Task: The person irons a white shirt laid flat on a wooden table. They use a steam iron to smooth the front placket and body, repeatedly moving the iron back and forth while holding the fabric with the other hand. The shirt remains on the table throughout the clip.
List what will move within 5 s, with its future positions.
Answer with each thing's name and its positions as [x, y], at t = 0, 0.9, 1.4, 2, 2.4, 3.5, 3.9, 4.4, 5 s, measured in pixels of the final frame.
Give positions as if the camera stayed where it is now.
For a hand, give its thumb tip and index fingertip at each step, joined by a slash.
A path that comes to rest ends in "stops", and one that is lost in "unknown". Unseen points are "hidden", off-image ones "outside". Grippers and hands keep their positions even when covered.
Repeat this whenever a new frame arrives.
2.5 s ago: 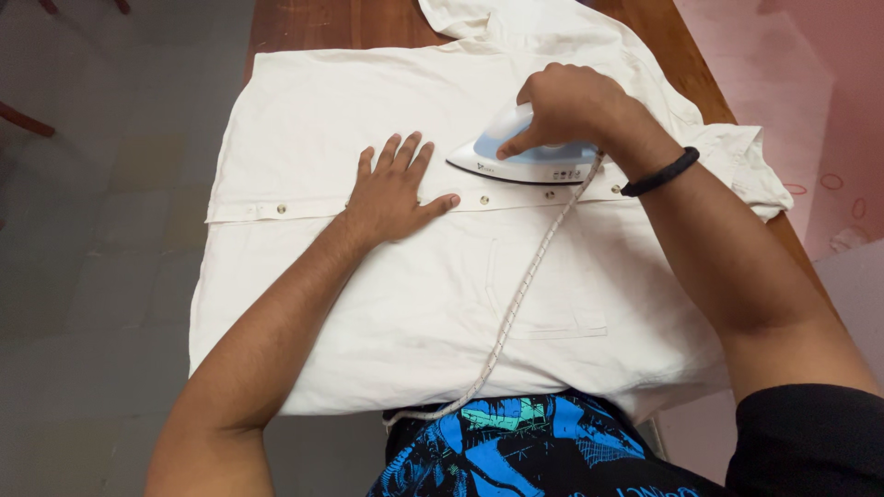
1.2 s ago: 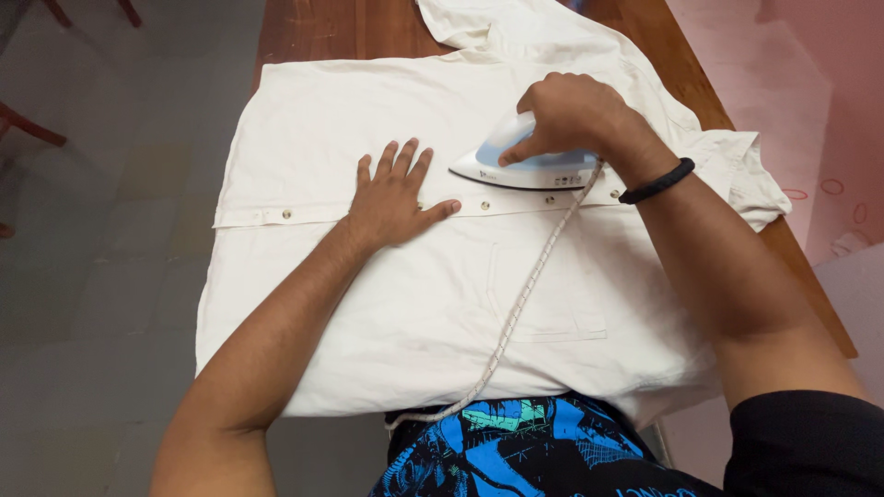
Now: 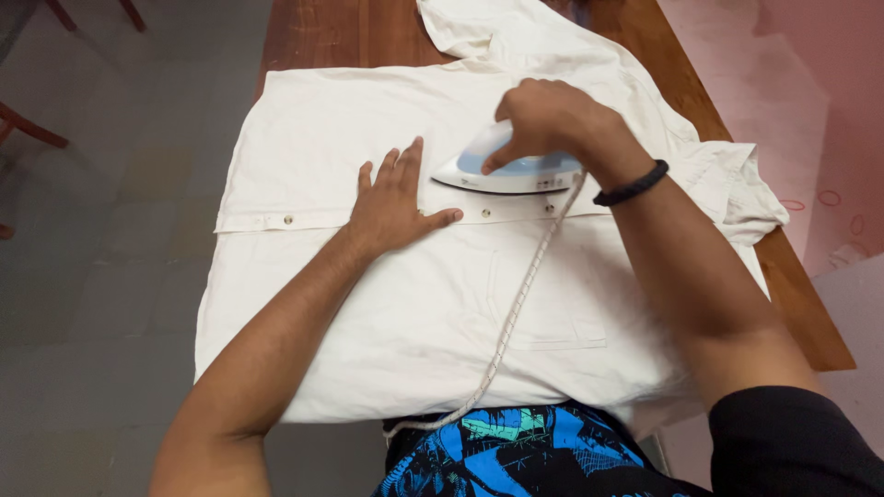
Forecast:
white and blue iron: [511, 162] [483, 167] [478, 168] [476, 162] [490, 158] [523, 169] [537, 167] [559, 163] [573, 164]
left hand: [459, 218]/[415, 142] [431, 224]/[383, 159] [434, 226]/[385, 159] [433, 204]/[386, 137] [432, 208]/[392, 150] stops
right hand: [493, 177]/[515, 137] [462, 180]/[477, 126] [457, 181]/[472, 129] [451, 171]/[477, 127] [463, 165]/[488, 119] [509, 185]/[523, 131] [519, 181]/[545, 137] [541, 175]/[567, 130] [555, 174]/[588, 139]

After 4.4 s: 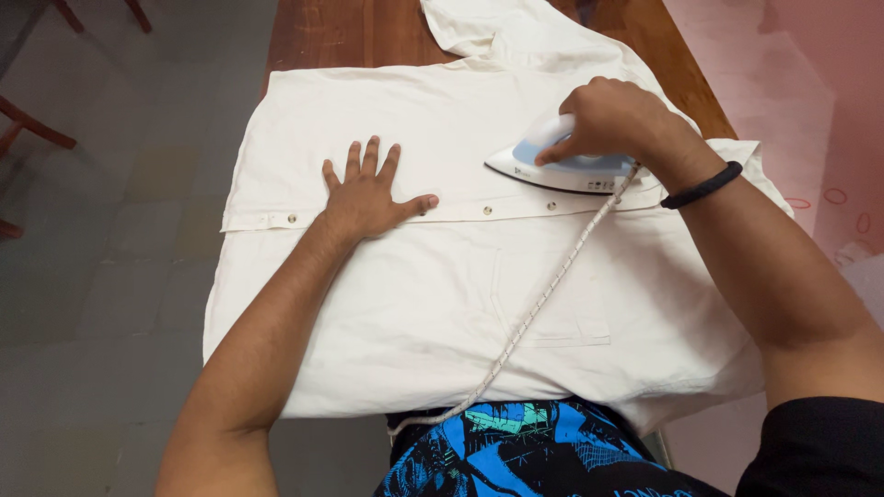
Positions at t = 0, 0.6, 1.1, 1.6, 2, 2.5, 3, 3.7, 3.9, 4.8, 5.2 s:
white and blue iron: [564, 159] [578, 159] [579, 162] [583, 171] [587, 174] [589, 180] [583, 179] [582, 159] [540, 155] [457, 150] [457, 148]
left hand: [435, 204]/[394, 149] [434, 205]/[394, 149] [434, 204]/[394, 149] [430, 200]/[393, 149] [430, 200]/[391, 147] [430, 201]/[389, 147] [427, 201]/[386, 146] [424, 196]/[383, 140] [411, 178]/[377, 144] [368, 160]/[339, 133] [367, 159]/[337, 132]
right hand: [546, 171]/[572, 125] [560, 170]/[593, 135] [560, 175]/[585, 124] [574, 185]/[586, 133] [579, 191]/[590, 133] [588, 192]/[592, 144] [584, 193]/[584, 139] [573, 171]/[582, 128] [537, 171]/[543, 131] [444, 162]/[451, 108] [442, 161]/[449, 106]

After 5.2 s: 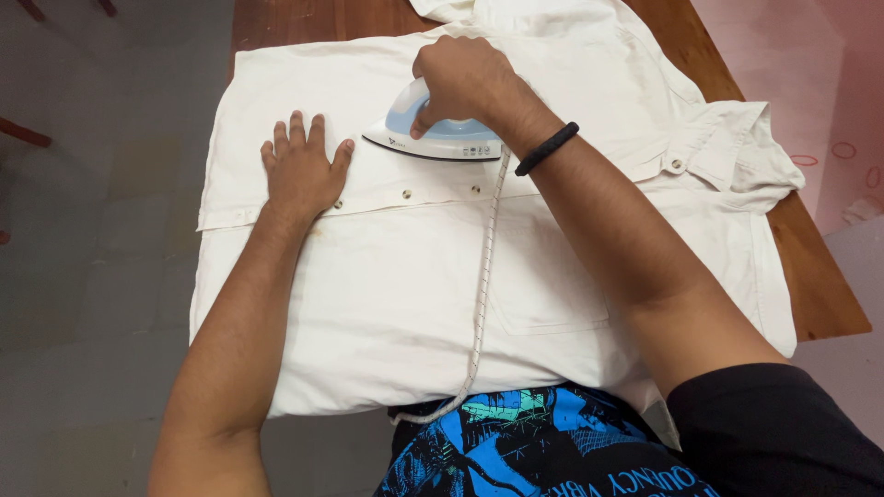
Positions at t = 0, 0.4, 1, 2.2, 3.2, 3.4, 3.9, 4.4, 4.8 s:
white and blue iron: [439, 127] [439, 130] [439, 127] [458, 101] [476, 93] [469, 107] [457, 141] stops
left hand: [349, 145]/[316, 119] [350, 148]/[319, 121] [352, 149]/[319, 122] [352, 151]/[317, 125] [350, 152]/[316, 126] [350, 151]/[315, 124] [372, 117]/[377, 96] [395, 118]/[387, 94] [404, 122]/[386, 94]
right hand: [425, 142]/[429, 83] [424, 144]/[433, 89] [421, 140]/[433, 88] [425, 105]/[451, 71] [451, 99]/[469, 47] [453, 121]/[464, 77] [442, 158]/[439, 101] [445, 163]/[441, 106] [444, 168]/[444, 113]

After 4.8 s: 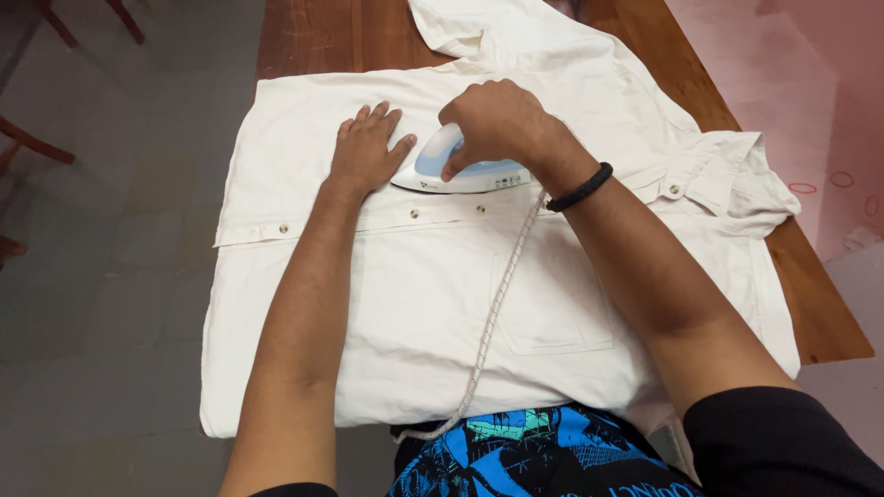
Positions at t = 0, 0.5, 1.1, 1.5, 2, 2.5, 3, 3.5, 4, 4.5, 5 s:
white and blue iron: [467, 162] [469, 156] [481, 164] [485, 157] [490, 148] [490, 148] [489, 154] [511, 167] [513, 152] [522, 157] [530, 160]
left hand: [413, 139]/[396, 113] [412, 140]/[396, 113] [413, 137]/[396, 109] [411, 137]/[393, 110] [384, 135]/[350, 106] [383, 134]/[370, 104] [415, 143]/[420, 136] [422, 148]/[420, 129] [422, 152]/[422, 132] [441, 178]/[445, 137] [469, 204]/[444, 138]
right hand: [452, 184]/[452, 131] [457, 175]/[459, 125] [475, 182]/[466, 127] [467, 158]/[469, 112] [560, 108]/[577, 65] [560, 86]/[577, 58] [489, 142]/[485, 112] [521, 155]/[510, 121] [517, 139]/[514, 102] [529, 145]/[522, 117] [539, 151]/[531, 118]

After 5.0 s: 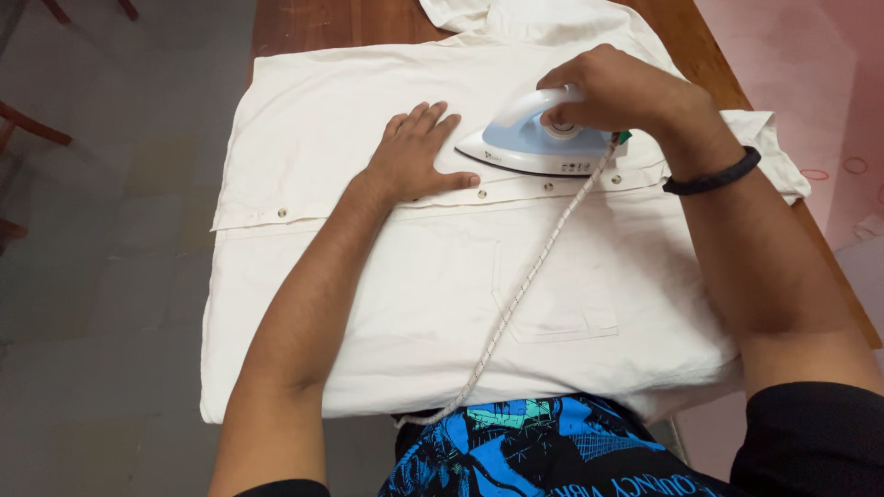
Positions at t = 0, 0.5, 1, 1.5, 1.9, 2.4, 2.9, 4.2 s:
white and blue iron: [541, 138] [552, 139] [561, 135] [573, 129] [587, 126] [609, 120] [617, 112] [647, 102]
right hand: [552, 127]/[543, 93] [562, 130]/[556, 99] [567, 126]/[563, 96] [576, 117]/[580, 95] [588, 108]/[599, 82] [612, 91]/[637, 81] [621, 84]/[643, 79] [659, 77]/[674, 65]

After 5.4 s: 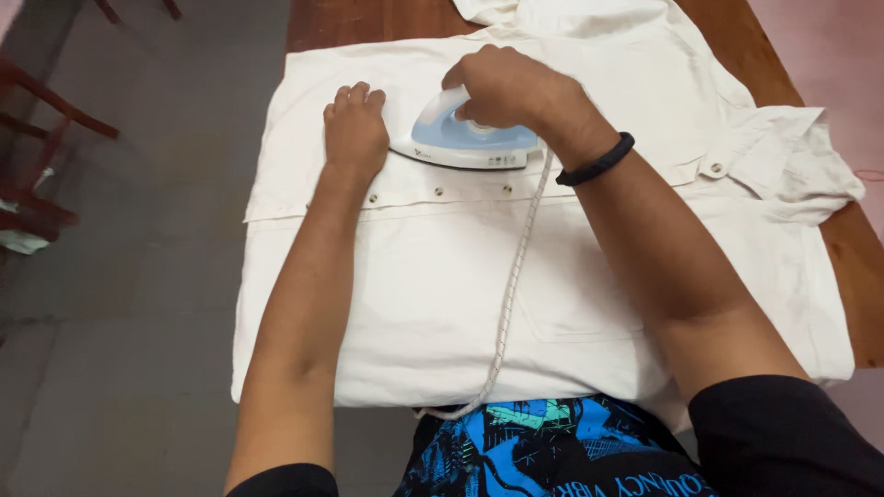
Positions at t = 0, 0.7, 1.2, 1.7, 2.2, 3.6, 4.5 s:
white and blue iron: [470, 134] [464, 122] [473, 118] [486, 117] [488, 115] [505, 116] [520, 115]
left hand: [372, 113]/[378, 93] [415, 146]/[398, 112] [444, 179]/[411, 120] [445, 181]/[412, 122] [441, 182]/[422, 125] [449, 179]/[431, 129] [452, 183]/[426, 129]
right hand: [466, 121]/[449, 87] [442, 90]/[447, 59] [458, 86]/[456, 59] [473, 87]/[470, 60] [477, 88]/[472, 61] [491, 92]/[485, 64] [518, 95]/[507, 59]

